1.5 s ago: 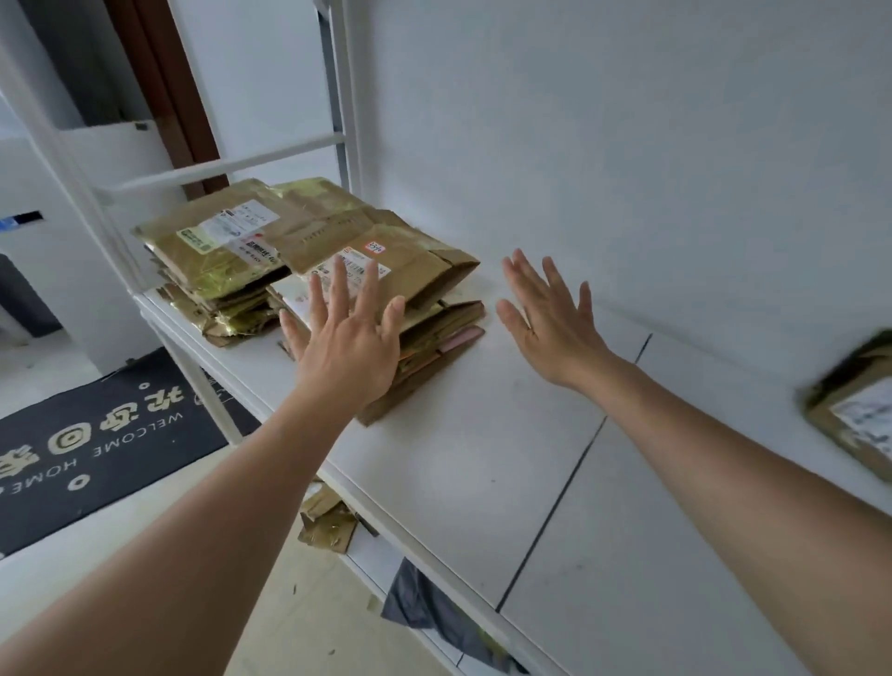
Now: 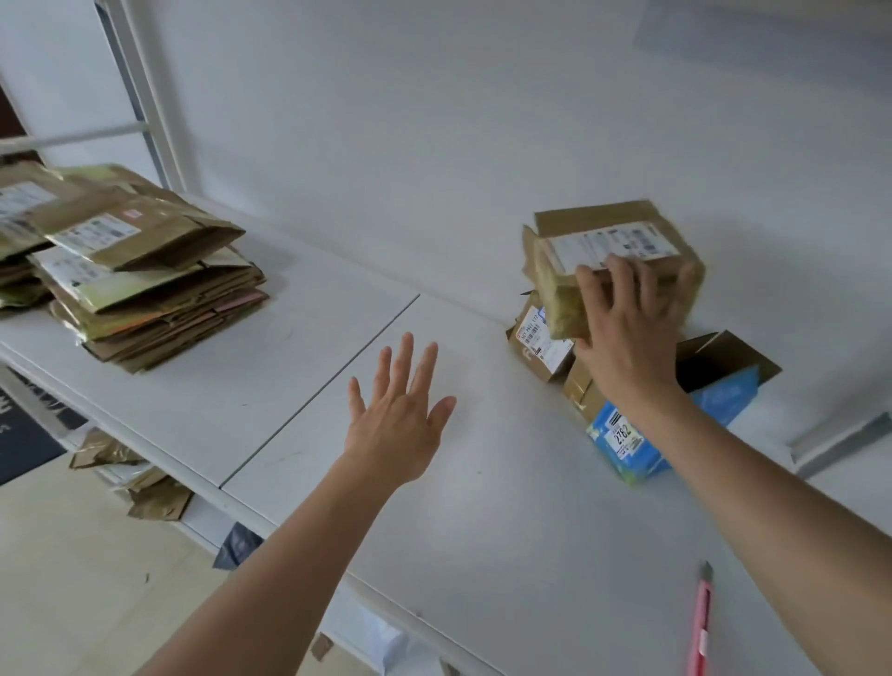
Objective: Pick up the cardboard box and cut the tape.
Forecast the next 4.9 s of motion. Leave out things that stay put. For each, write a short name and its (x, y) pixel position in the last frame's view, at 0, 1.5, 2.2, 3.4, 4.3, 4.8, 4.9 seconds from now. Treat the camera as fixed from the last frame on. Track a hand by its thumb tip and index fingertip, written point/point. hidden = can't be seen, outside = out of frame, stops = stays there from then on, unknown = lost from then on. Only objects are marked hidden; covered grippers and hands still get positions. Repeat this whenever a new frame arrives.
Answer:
brown cardboard box with 6367 sticker: (610, 262) (553, 530) (557, 551) (567, 546) (574, 545) (558, 585) (556, 587)
pink utility knife: (700, 624) (727, 558) (615, 469) (627, 520) outside (725, 623) (734, 627)
left hand: (449, 393)/(429, 338) (545, 499)/(510, 439) (556, 508)/(520, 464) (563, 491)/(533, 467) (557, 489)/(531, 439) (542, 525)/(540, 459) (541, 532)/(540, 473)
right hand: (586, 345)/(593, 273) (690, 536)/(722, 552) (568, 445)/(559, 442) (582, 494)/(589, 482) (702, 645)/(702, 650) (694, 563)/(669, 564) (696, 562)/(678, 557)

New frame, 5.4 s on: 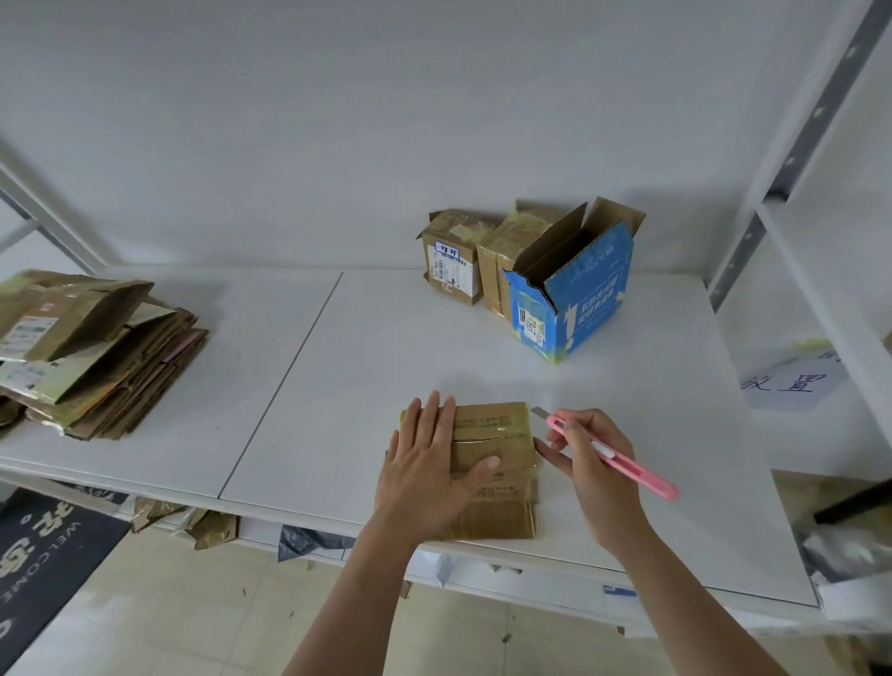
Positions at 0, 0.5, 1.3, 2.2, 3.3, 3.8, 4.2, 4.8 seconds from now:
brown cardboard box with 6367 sticker: (477, 470) (476, 468) (481, 466) (475, 443) (479, 444) (455, 457) stops
pink utility knife: (608, 454) (624, 501) (631, 500) (600, 457) (588, 416) (535, 455) (449, 405) (474, 419)
left hand: (492, 455)/(445, 390) (490, 454)/(445, 389) (504, 442)/(447, 401) (455, 421)/(442, 380) (486, 433)/(449, 379) (435, 445)/(405, 410) (427, 443)/(401, 417) (429, 431)/(425, 420)
right hand: (564, 422)/(552, 425) (567, 468)/(556, 471) (576, 459)/(567, 462) (556, 423)/(547, 423) (544, 388)/(539, 391) (493, 417)/(487, 414) (425, 387)/(428, 390) (447, 409)/(455, 418)

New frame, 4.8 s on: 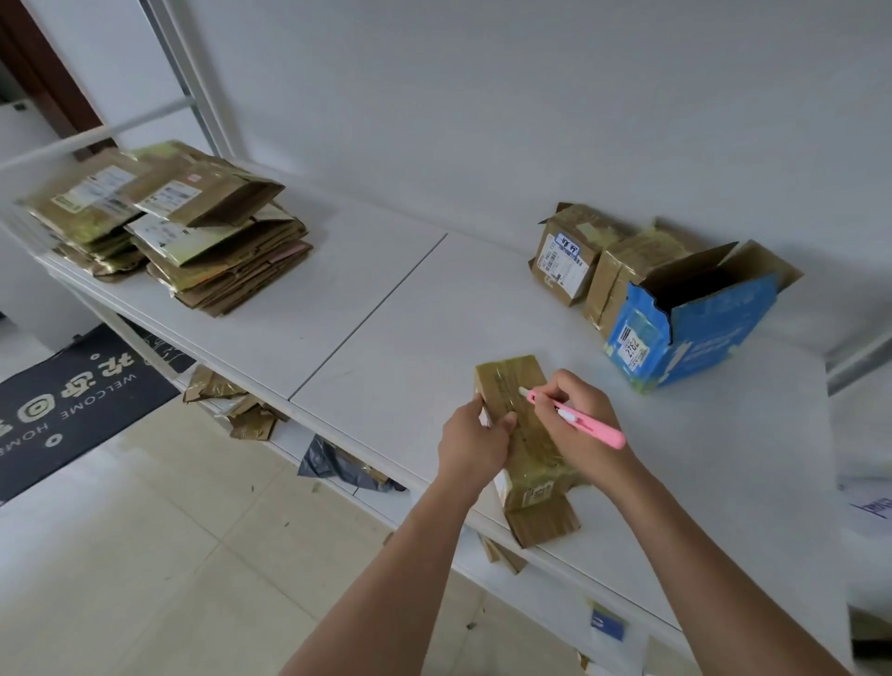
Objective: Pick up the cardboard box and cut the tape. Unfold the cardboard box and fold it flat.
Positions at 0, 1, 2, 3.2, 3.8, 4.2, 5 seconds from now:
brown cardboard box with 6367 sticker: (527, 443) (539, 446) (509, 408) (540, 426) (517, 424) (509, 400) (528, 431)
pink utility knife: (574, 417) (692, 519) (683, 520) stops
left hand: (510, 412)/(505, 400) (518, 412)/(502, 405) (478, 419)/(501, 389) (523, 425)/(503, 410) (485, 442)/(497, 423) (464, 431)/(460, 389) (502, 422)/(484, 366)
right hand: (536, 397)/(542, 409) (699, 515)/(676, 477) (502, 413)/(540, 377) (569, 430)/(585, 387) (522, 447)/(553, 380) (551, 408)/(552, 341) (542, 438)/(599, 399)

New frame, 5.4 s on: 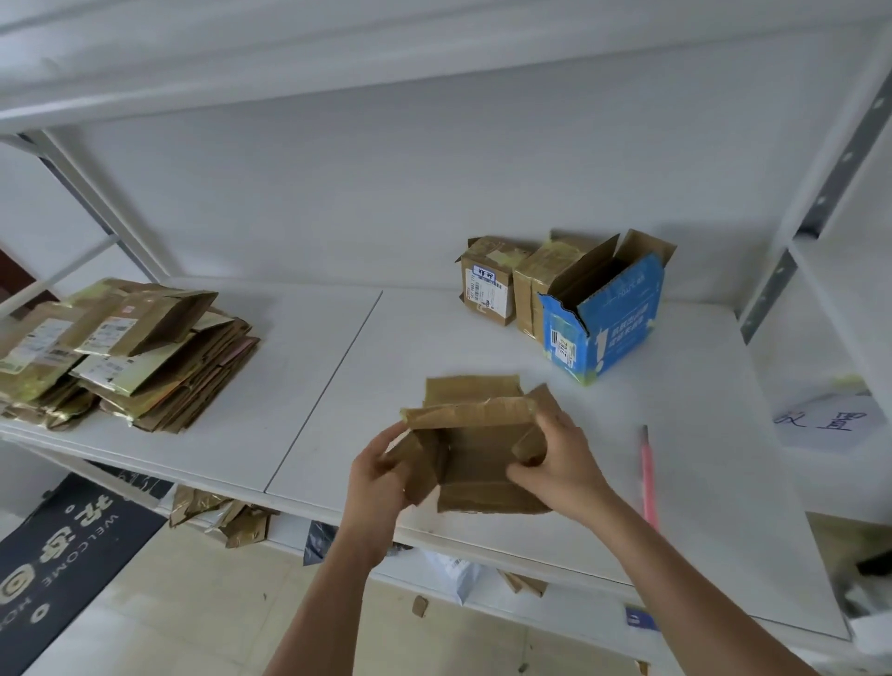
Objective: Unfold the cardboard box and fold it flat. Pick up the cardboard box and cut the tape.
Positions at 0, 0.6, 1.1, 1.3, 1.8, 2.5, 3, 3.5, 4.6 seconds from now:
brown cardboard box with 6367 sticker: (477, 446) (475, 491) (478, 491) (476, 490) (442, 468) (350, 394) (352, 395) (347, 393) (352, 382)
brown "moody" cardboard box: (491, 277) (491, 277) (491, 277) (491, 277) (491, 277) (491, 277) (467, 298) (461, 329) (489, 489)
left hand: (403, 464)/(418, 424) (409, 511)/(401, 490) (443, 501)/(421, 462) (447, 500)/(421, 461) (456, 477)/(448, 440) (363, 397)/(353, 371) (363, 399)/(353, 372) (365, 393)/(359, 379) (460, 457)/(454, 447)
right hand: (506, 461)/(512, 417) (494, 501)/(487, 477) (477, 510)/(494, 474) (477, 505)/(487, 455) (484, 466)/(490, 429) (454, 319)/(460, 279) (456, 329)/(451, 271) (435, 354)/(472, 298) (529, 461)/(533, 497)

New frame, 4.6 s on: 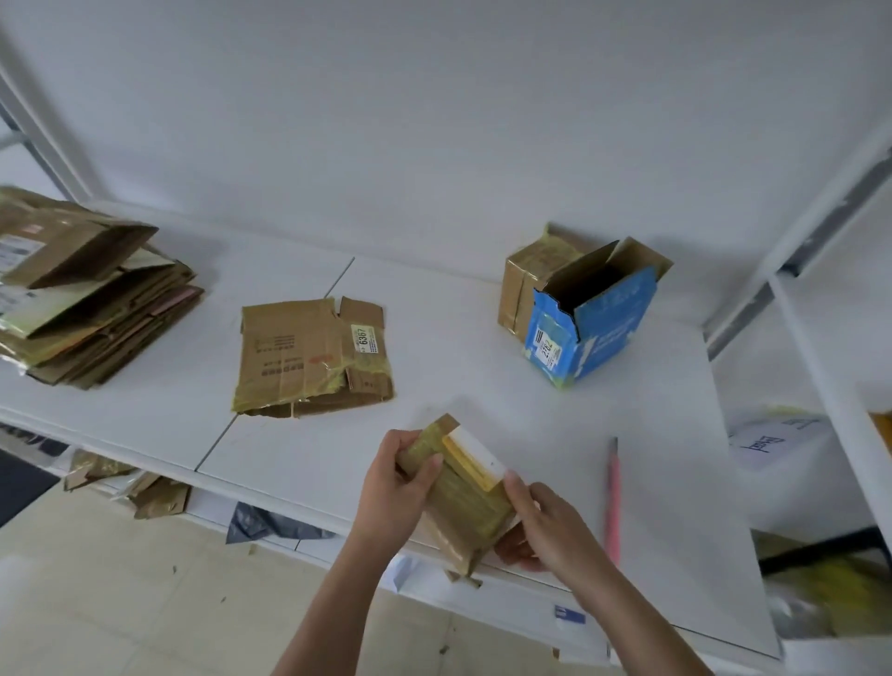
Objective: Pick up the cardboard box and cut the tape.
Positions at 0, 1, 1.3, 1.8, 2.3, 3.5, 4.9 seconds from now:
brown "moody" cardboard box: (460, 491) (451, 499) (451, 493) (451, 492) (456, 485) (476, 469) (469, 464)
pink utility knife: (613, 502) (500, 451) (503, 454) (516, 484) (652, 554) (610, 483) (608, 490)
left hand: (436, 456)/(431, 445) (432, 448)/(421, 448) (413, 455)/(417, 456) (414, 449)/(411, 468) (413, 447)/(406, 471) (497, 474)/(461, 413) (489, 471)/(438, 408)
right hand: (512, 468)/(507, 505) (450, 435)/(448, 436) (447, 437)/(457, 445) (454, 468)/(468, 467) (557, 530)/(577, 541) (555, 449)/(551, 457) (554, 447)/(550, 452)

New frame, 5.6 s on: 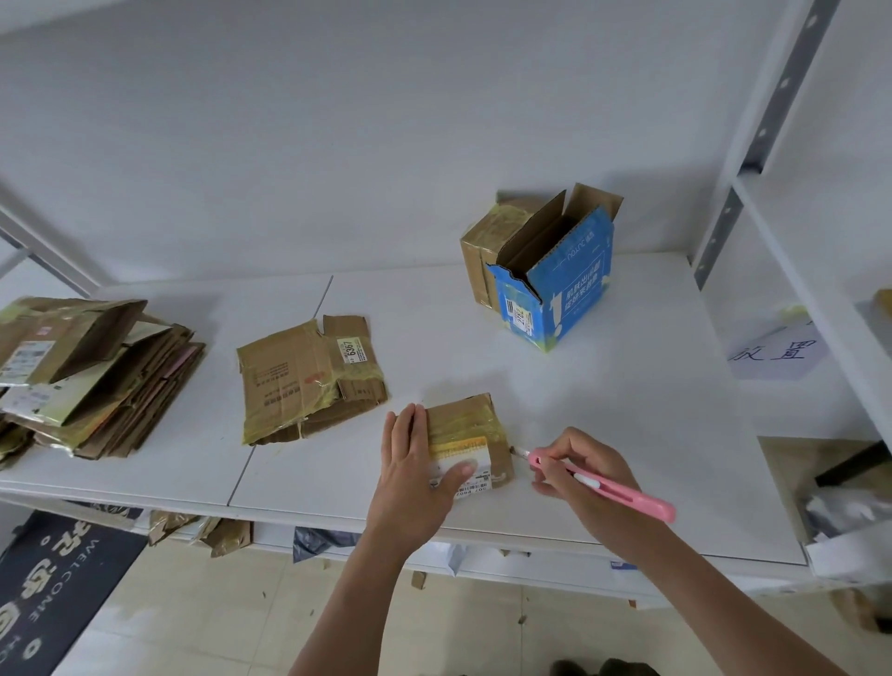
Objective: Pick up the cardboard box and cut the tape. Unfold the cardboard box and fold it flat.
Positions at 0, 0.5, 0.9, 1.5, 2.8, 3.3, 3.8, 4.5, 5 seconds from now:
brown "moody" cardboard box: (457, 446) (441, 457) (453, 455) (450, 461) (433, 455) (434, 471) (428, 466) (300, 377) (310, 387)
pink utility knife: (599, 484) (589, 455) (585, 436) (585, 436) (585, 436) (585, 436) (585, 436) hidden hidden
left hand: (471, 456)/(414, 401) (478, 448)/(407, 444) (440, 448)/(435, 424) (414, 456)/(428, 455) (415, 447)/(347, 423) (362, 537)/(384, 502) (382, 488)/(370, 489) (256, 388)/(249, 390) (269, 417)/(260, 419)
right hand: (541, 460)/(547, 470) (617, 434)/(589, 394) (458, 435)/(476, 409) (476, 457)/(463, 407) (475, 414)/(476, 450) (521, 499)/(469, 480) (455, 481)/(458, 438) (334, 366)/(329, 346) (341, 393)/(334, 368)

